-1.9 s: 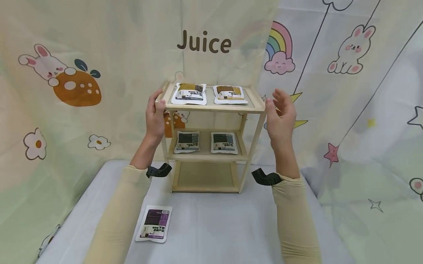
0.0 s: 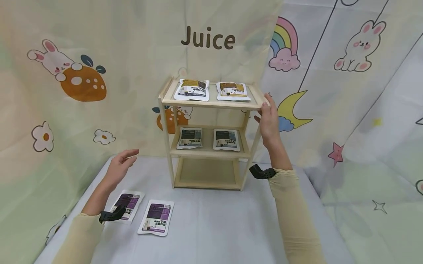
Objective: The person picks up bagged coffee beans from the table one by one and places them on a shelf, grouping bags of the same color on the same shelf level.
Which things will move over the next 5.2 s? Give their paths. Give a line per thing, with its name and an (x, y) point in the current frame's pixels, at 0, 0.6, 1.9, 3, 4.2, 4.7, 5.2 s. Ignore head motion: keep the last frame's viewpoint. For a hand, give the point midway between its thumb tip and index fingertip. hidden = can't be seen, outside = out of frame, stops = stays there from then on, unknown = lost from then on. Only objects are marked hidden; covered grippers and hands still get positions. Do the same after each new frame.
purple and white coffee bag: (126, 206) (126, 206) (132, 200) (174, 189) (200, 175) (202, 170) (199, 168)
left hand: (136, 154) (120, 190) (135, 198) (176, 188) (204, 172) (205, 167) (202, 164)

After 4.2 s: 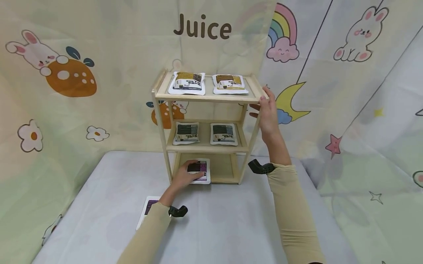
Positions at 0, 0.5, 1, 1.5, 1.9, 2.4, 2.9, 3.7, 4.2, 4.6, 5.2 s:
purple and white coffee bag: (150, 209) (150, 209) (150, 209) (150, 209) (150, 209) (150, 209) (150, 209) (150, 209) (150, 209) (157, 219) (162, 216)
left hand: (202, 167) (202, 162) (200, 160) (199, 162) (199, 164) (197, 165) (197, 163) (185, 183) (158, 198) (160, 211) (165, 212)

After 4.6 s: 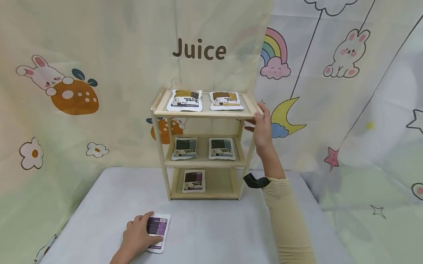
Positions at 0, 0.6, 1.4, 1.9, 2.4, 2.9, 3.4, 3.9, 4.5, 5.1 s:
purple and white coffee bag: (154, 233) (159, 230) (194, 210) (210, 192) (216, 184) (220, 179) stops
left hand: (158, 227) (162, 227) (198, 206) (214, 187) (220, 179) (222, 171) (222, 173) (222, 175) stops

